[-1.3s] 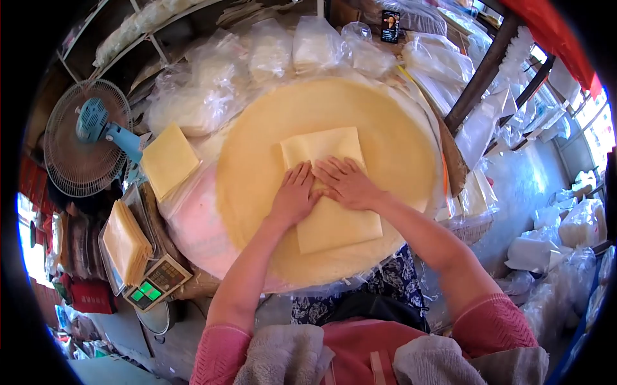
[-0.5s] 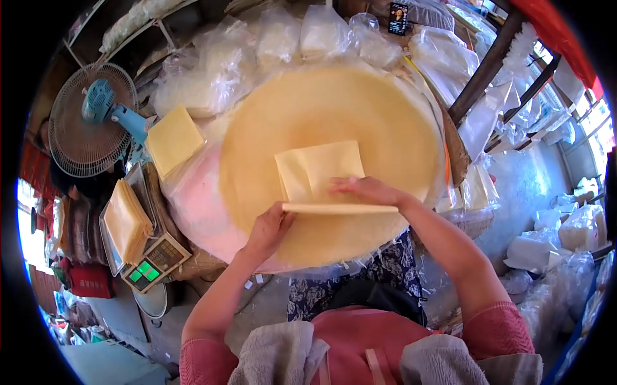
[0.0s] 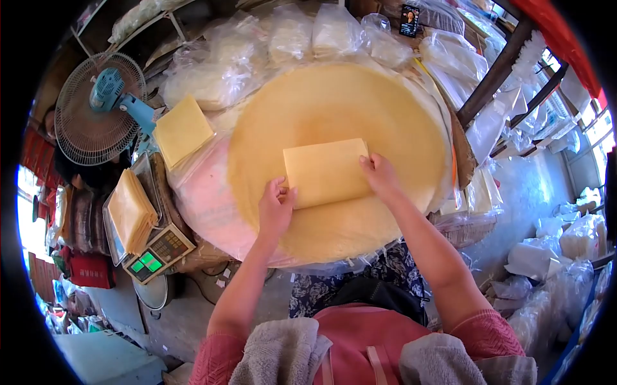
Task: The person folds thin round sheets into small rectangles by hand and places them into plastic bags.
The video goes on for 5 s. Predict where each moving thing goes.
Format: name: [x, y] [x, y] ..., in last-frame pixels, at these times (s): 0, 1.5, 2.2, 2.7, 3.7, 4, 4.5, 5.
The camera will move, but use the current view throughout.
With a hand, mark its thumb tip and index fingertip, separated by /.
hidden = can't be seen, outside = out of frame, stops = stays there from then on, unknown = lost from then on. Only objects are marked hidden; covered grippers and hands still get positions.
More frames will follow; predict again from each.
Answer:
folded yellow rectangular sheet: [328, 173] [120, 202] [123, 209] [123, 209] hidden hidden hidden hidden
flat yellow square folded sheet: [182, 131] [182, 131] [182, 130] [182, 129] [100, 178] [117, 210] [121, 210] [123, 209]
left hand: [292, 189]/[286, 182] [108, 214]/[103, 210] [175, 152]/[165, 156] [186, 129]/[168, 135] [89, 208]/[84, 194] [111, 240]/[107, 225] [114, 240]/[111, 227] [110, 239]/[112, 236]
right hand: [361, 158]/[370, 170] [371, 173]/[366, 160] stops

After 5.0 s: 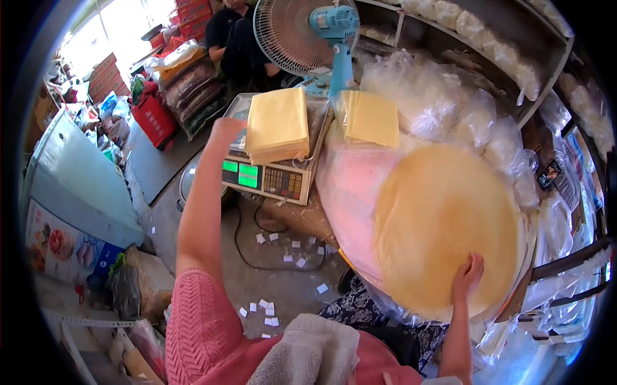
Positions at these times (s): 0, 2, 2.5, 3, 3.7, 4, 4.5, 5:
large thin yellow sheet: [445, 230] [449, 240] [457, 234] [455, 233] [455, 235] [454, 234] [455, 233] [463, 231]
left hand: [238, 124]/[241, 124] outside [446, 319]/[442, 317] [403, 266]/[401, 277] [399, 265]/[394, 270] [405, 263]/[395, 265] [397, 250]/[389, 254] [422, 269]/[429, 247]
right hand: [469, 264]/[473, 255] [421, 297]/[427, 291] [426, 296]/[427, 293] [427, 296]/[428, 295] [424, 273]/[423, 275] [424, 272]/[422, 274] [429, 258]/[429, 265] [454, 258]/[453, 256]

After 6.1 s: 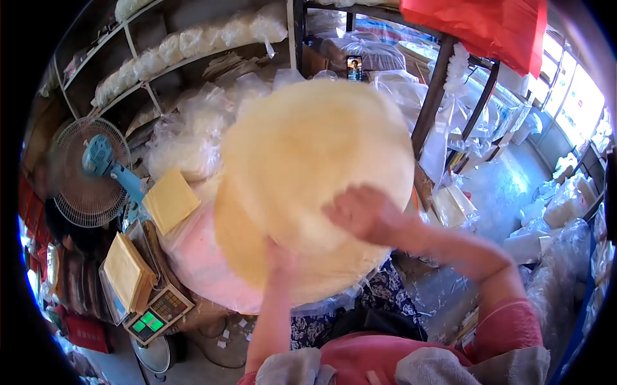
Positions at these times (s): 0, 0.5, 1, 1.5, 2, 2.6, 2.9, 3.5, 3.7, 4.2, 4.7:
large thin yellow sheet: [318, 164] [314, 205] [314, 192] [314, 183] [312, 186] [306, 205] [308, 209] [313, 212] [315, 218] [334, 217] [348, 227]
left hand: [288, 231]/[294, 221] [245, 246]/[249, 254] [225, 237]/[230, 235] [315, 234]/[308, 211] [333, 241]/[327, 217] [324, 245]/[319, 226] [290, 245]/[293, 225] [283, 237]/[286, 231] [288, 246]/[290, 242] [286, 245]/[291, 239] [283, 249]/[286, 233]
right hand: [346, 217]/[333, 208] [396, 238]/[389, 230] [400, 225]/[400, 226] [389, 189]/[388, 179] [343, 152]/[346, 146] [348, 213]/[341, 204] [352, 220]/[345, 213] [308, 243]/[303, 234] [306, 245]/[303, 244] [299, 242]/[299, 239] [319, 247]/[322, 239]

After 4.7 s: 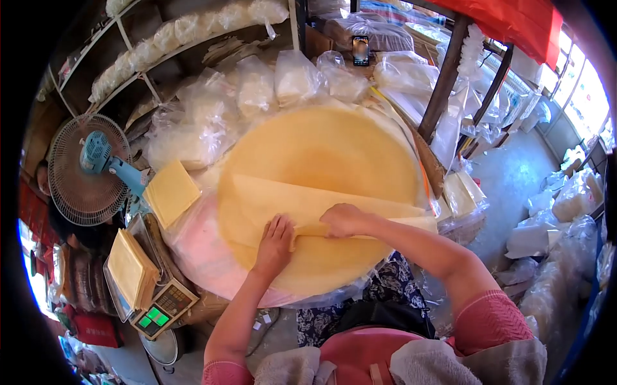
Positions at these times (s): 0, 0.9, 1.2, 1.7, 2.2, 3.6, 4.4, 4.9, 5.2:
large thin yellow sheet: [357, 216] [338, 206] [340, 212] [336, 193] [339, 197] [334, 210] [360, 165] stops
small yellow sheet piece: [262, 207] [250, 183] [250, 183] [250, 183] [250, 183] [246, 180] [288, 197] stops
left hand: [288, 240]/[292, 223] [303, 232]/[302, 205] [307, 248]/[319, 233] [334, 234]/[320, 206] [315, 234]/[319, 217] [285, 209]/[275, 193] [271, 221]/[262, 199] [272, 218]/[261, 197] [274, 219]/[268, 202]
right hand: [327, 238]/[329, 228] [370, 230]/[356, 222] [371, 242]/[361, 234] [357, 210]/[366, 194] [369, 237]/[354, 205] [344, 229]/[338, 202] [321, 192]/[326, 170] [290, 205]/[292, 184] [308, 204]/[302, 188]

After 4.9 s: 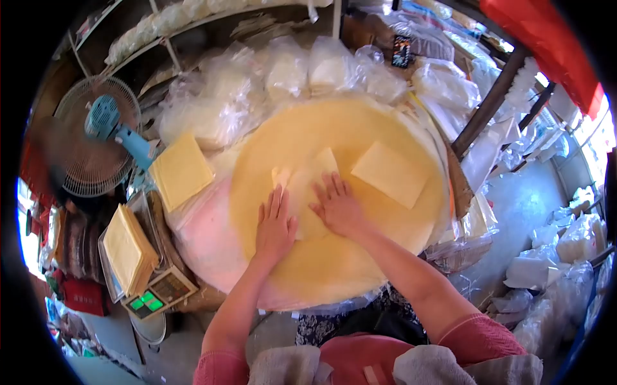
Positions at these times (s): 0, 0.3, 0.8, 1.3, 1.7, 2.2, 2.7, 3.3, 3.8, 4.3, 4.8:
flat yellow square folded sheet: [123, 247] [123, 247] [123, 247] [123, 247] [123, 247] [123, 247] [123, 247] [128, 247] [142, 238] [330, 220] [338, 227]
stack of folded yellow sheets: [130, 250] [130, 250] [130, 250] [130, 250] [130, 250] [130, 250] [130, 250] [132, 249] [152, 240] [332, 221] [340, 230]
large thin yellow sheet: [390, 173] [390, 173] [390, 173] [390, 173] [390, 173] [384, 170] [383, 173] [381, 170] [397, 187] [404, 200] [394, 193]
small yellow sheet piece: [307, 195] [310, 193] [314, 194] [308, 191] [307, 190] [274, 158] [251, 152] stops
left hand: [292, 218]/[284, 194] [294, 220]/[290, 200] [294, 221]/[290, 201] [278, 221]/[272, 206] [315, 214]/[305, 189] [280, 179]/[271, 161] [208, 192]/[178, 170] [119, 258]/[123, 254] [140, 264]/[146, 248] [321, 229]/[313, 219] [341, 255]/[330, 233]
right hand: [313, 206]/[318, 183] [332, 207]/[328, 189] [353, 215]/[333, 204] [339, 190]/[346, 195] [330, 184]/[337, 178] [386, 184]/[389, 161] [387, 184]/[386, 164] [389, 185]/[391, 161] [403, 200]/[420, 178] [416, 214]/[427, 199] [416, 208]/[407, 195]

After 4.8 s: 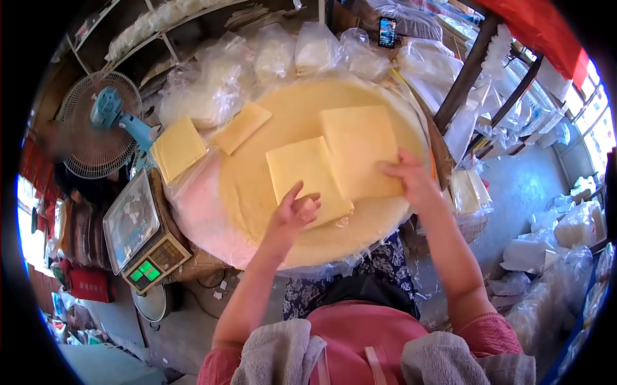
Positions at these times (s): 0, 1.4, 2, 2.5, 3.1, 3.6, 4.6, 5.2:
large thin yellow sheet: [362, 152] [309, 180] [307, 179] [310, 185] stops
clear plastic bag: hidden hidden hidden hidden hidden [425, 90] [338, 149] [334, 217]
left hand: [307, 205]/[301, 188] [279, 199]/[284, 187] [292, 183]/[271, 165] [311, 180]/[298, 162] [313, 181]/[300, 162] [312, 180]/[300, 159] [308, 170]/[272, 118] [307, 217]/[307, 171]
right hand: [380, 163]/[375, 154] [339, 183]/[338, 163] [326, 168]/[337, 144] [313, 173]/[319, 149] [318, 169]/[322, 149] [429, 91]/[432, 89] [346, 134]/[329, 129] [329, 190]/[328, 185]

